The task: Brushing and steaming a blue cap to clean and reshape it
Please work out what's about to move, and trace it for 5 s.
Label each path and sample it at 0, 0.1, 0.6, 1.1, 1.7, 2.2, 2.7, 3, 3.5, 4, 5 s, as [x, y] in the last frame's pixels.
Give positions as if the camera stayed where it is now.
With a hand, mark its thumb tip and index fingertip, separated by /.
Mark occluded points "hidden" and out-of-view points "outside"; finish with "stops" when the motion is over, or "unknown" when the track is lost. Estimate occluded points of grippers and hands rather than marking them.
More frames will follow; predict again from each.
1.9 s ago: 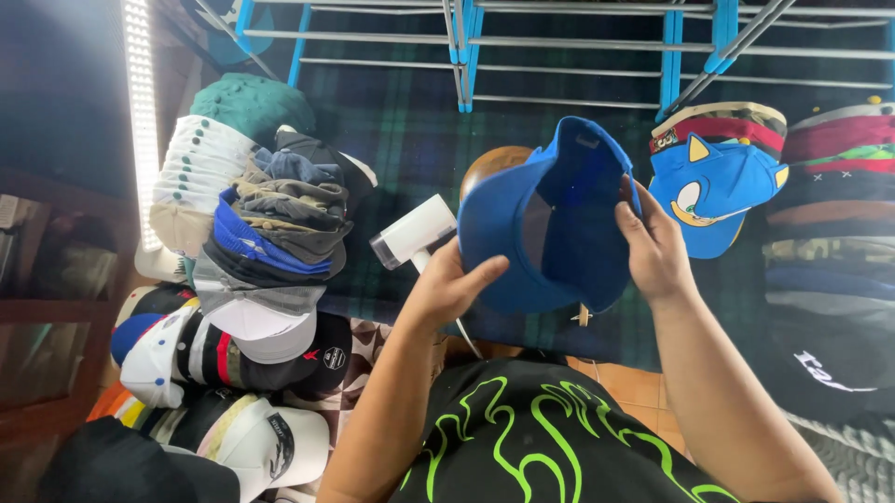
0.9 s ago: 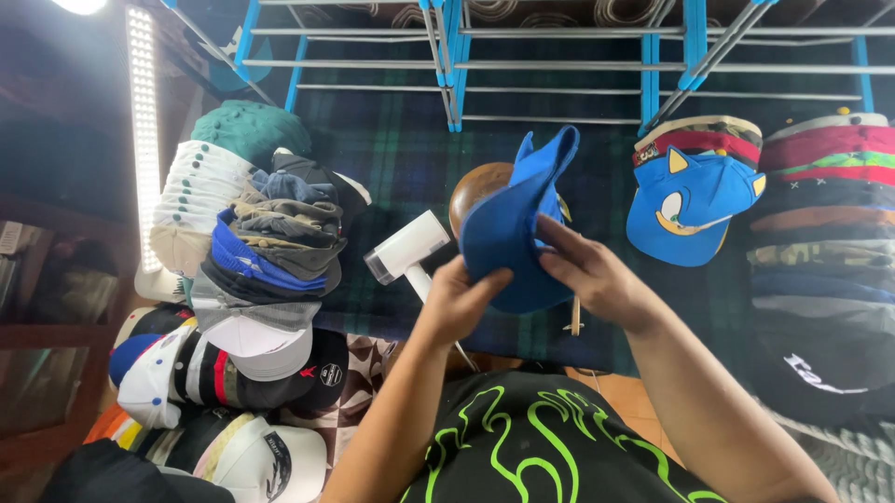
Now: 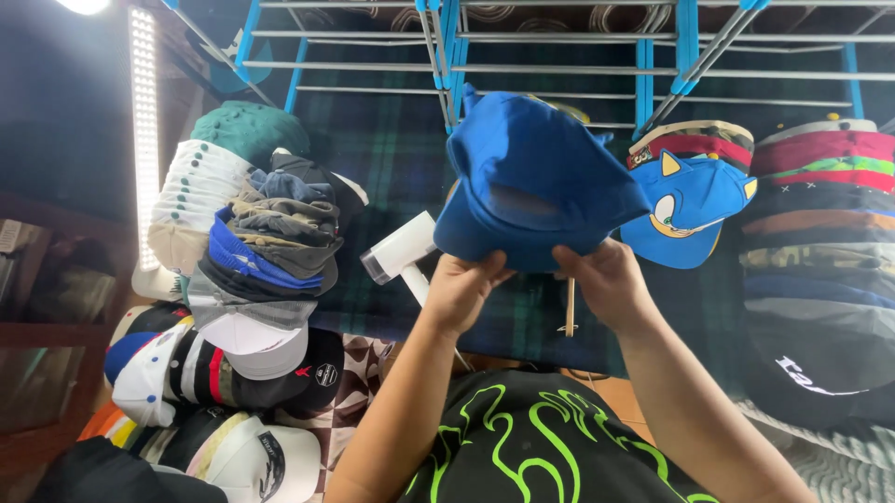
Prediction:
blue Sonic cap with round yellow tag: [538, 182] [547, 178] [524, 179] [524, 177] [543, 199] [545, 219] [537, 249] [512, 275] [502, 306] [499, 281] [496, 225]
left hand: [502, 251]/[501, 231] [483, 241]/[464, 197] [471, 196]/[422, 166] [524, 165]/[519, 151] [508, 212]/[501, 198] [401, 172]/[437, 157] [499, 205]/[506, 211] [474, 214]/[491, 240] [440, 225]/[480, 250] [468, 258]/[490, 261] [479, 289]/[468, 293]
right hand: [543, 252]/[546, 262] [561, 239]/[560, 252] [573, 236]/[587, 262] [578, 235]/[573, 220] [625, 188]/[604, 151] [592, 226]/[594, 203] [583, 261]/[589, 237] [556, 285]/[556, 276] [568, 312]/[555, 287] [533, 294]/[546, 283] [554, 201]/[540, 209]

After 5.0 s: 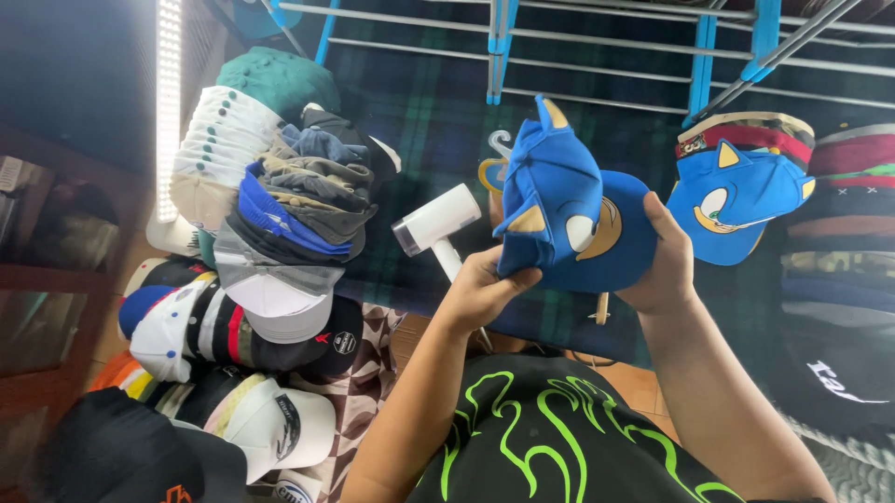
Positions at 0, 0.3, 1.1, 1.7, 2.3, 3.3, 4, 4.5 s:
blue Sonic cap with round yellow tag: [566, 207] [531, 209] [539, 222] [684, 18] outside outside outside outside
left hand: [540, 273]/[528, 276] [507, 263]/[503, 262] [495, 162]/[500, 125] outside outside outside outside outside
right hand: [639, 187]/[616, 194] [565, 219]/[565, 215] [582, 218]/[594, 210] outside outside outside outside outside

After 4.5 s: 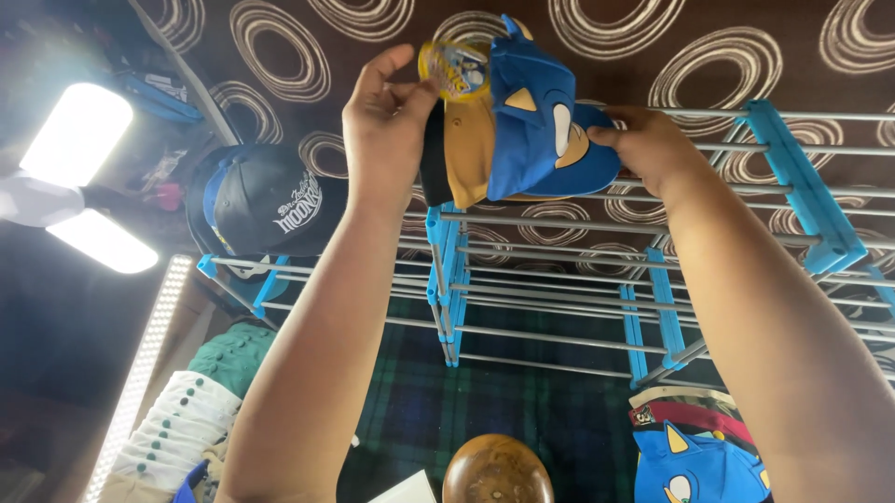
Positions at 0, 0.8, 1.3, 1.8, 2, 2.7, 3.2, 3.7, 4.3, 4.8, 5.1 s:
blue Sonic cap with round yellow tag: [543, 123] [547, 127] [541, 131] [549, 150] [551, 144] [541, 132] hidden hidden hidden hidden hidden
blue Sonic cap with pale green tag: [696, 468] [696, 468] [696, 468] [696, 468] [696, 468] [696, 468] [696, 468] [696, 468] [696, 468] [703, 484] [708, 498]
left hand: [434, 82]/[411, 52] [458, 84]/[430, 61] [437, 64]/[389, 31] [579, 89]/[570, 66] [554, 94]/[535, 54] [462, 216]/[426, 159] outside/[528, 472] outside outside outside/[682, 492] [708, 486]/[712, 435]
right hand: [588, 126]/[599, 106] [583, 143]/[603, 113] [595, 126]/[597, 101] [604, 122]/[594, 114] [601, 120]/[593, 117] [600, 123]/[612, 119] [593, 439]/[578, 426] outside outside [729, 491]/[745, 457] [727, 495]/[734, 449]

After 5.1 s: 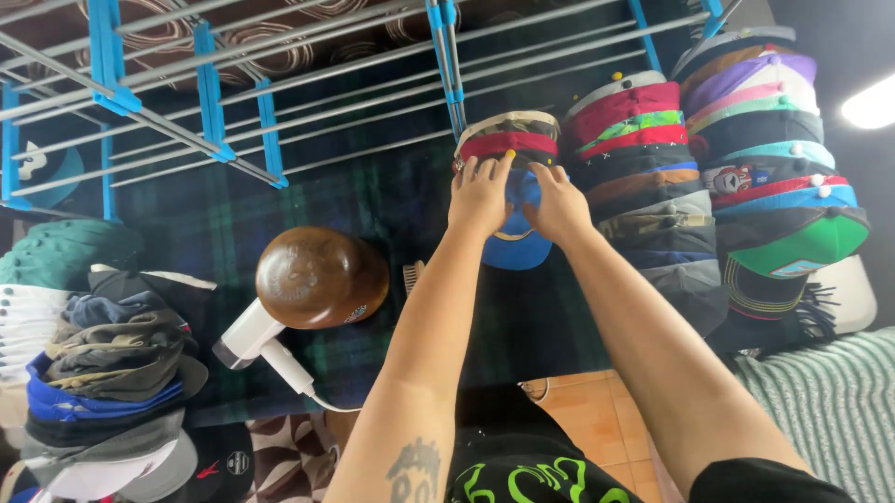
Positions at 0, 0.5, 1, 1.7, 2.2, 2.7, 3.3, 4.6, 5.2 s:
blue Sonic cap with pale green tag: [517, 217] [523, 235] [396, 263] [251, 354] [189, 325] [154, 347] [181, 331] [328, 284] [342, 280]
left hand: [510, 206]/[508, 158] [513, 231]/[499, 221] [302, 275]/[343, 259] [157, 315]/[181, 305] [127, 331]/[139, 330] [77, 356]/[83, 365] [125, 353]/[123, 358] [241, 294]/[260, 289] [247, 261]/[271, 254]
right hand: [528, 207]/[532, 164] [559, 246]/[577, 225] [469, 262]/[465, 247] [256, 357]/[282, 298] [207, 342]/[230, 299] [218, 344]/[243, 307] [273, 346]/[273, 338] [400, 313]/[388, 302] [340, 299]/[330, 285]

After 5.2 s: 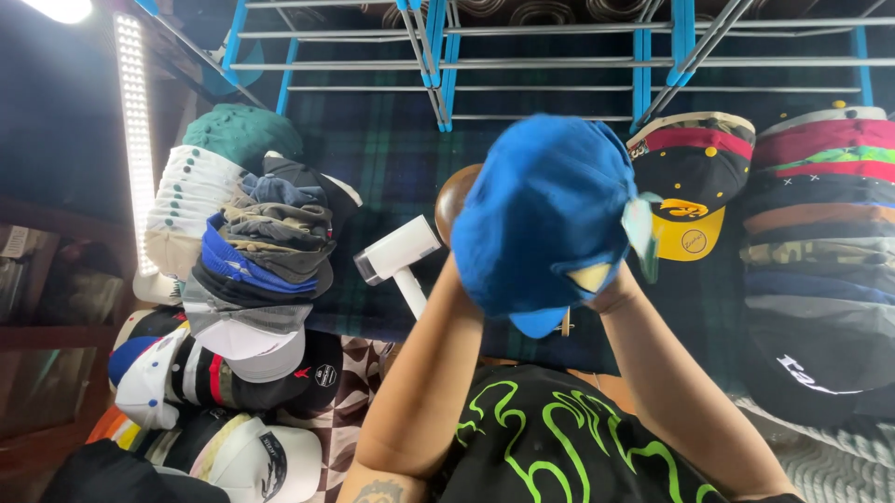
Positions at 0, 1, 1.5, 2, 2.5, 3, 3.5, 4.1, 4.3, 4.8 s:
blue Sonic cap with pale green tag: [545, 221] [493, 170] [480, 206] [478, 222] [478, 230] [483, 232] [486, 233] [478, 233] stops
left hand: [445, 181]/[467, 181] [450, 197]/[442, 192] [431, 240]/[420, 216] [433, 260]/[424, 237] [450, 278]/[430, 248] [449, 276]/[428, 246] [444, 266]/[425, 244] [433, 207]/[434, 192] [431, 201]/[435, 190] [414, 200]/[439, 182]
right hand: [560, 233]/[548, 218] [540, 212]/[537, 210] [508, 267]/[512, 255] [515, 283]/[530, 239] [516, 289]/[533, 242] [517, 291]/[533, 252] [529, 278]/[543, 242] [497, 215]/[517, 188] [508, 199]/[521, 180] [507, 211]/[518, 183]

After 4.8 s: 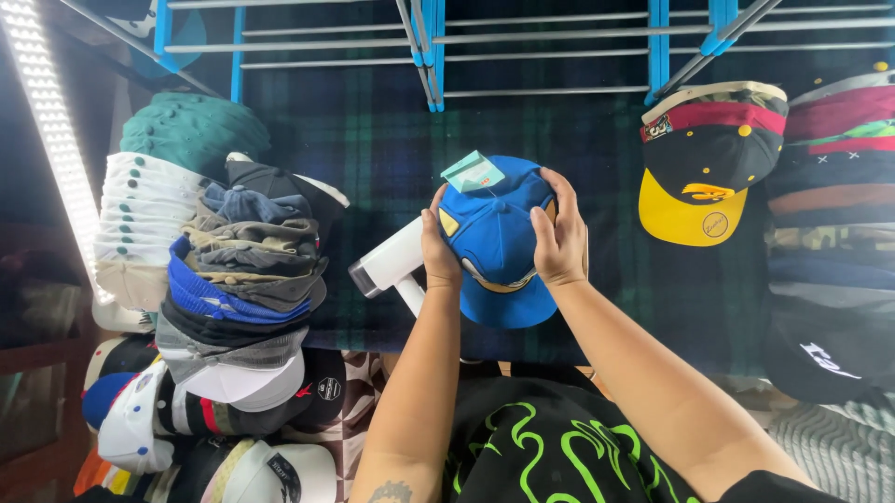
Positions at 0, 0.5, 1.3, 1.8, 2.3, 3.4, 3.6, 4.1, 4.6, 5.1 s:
left hand: [427, 205]/[450, 177] [428, 214]/[445, 184] [449, 186]/[465, 181] [450, 180]/[467, 168] [443, 185]/[466, 178] [455, 275]/[439, 244] [469, 286]/[440, 254] [441, 252]/[438, 225] [455, 262]/[443, 236] [458, 270]/[442, 238]
right hand: [536, 211]/[545, 175] [544, 214]/[552, 175] [555, 189]/[531, 171] [554, 180]/[527, 166] [566, 175]/[529, 168] [533, 287]/[541, 277] [537, 289]/[547, 277] [554, 271]/[554, 242] [546, 256]/[550, 250] [555, 263]/[554, 254]

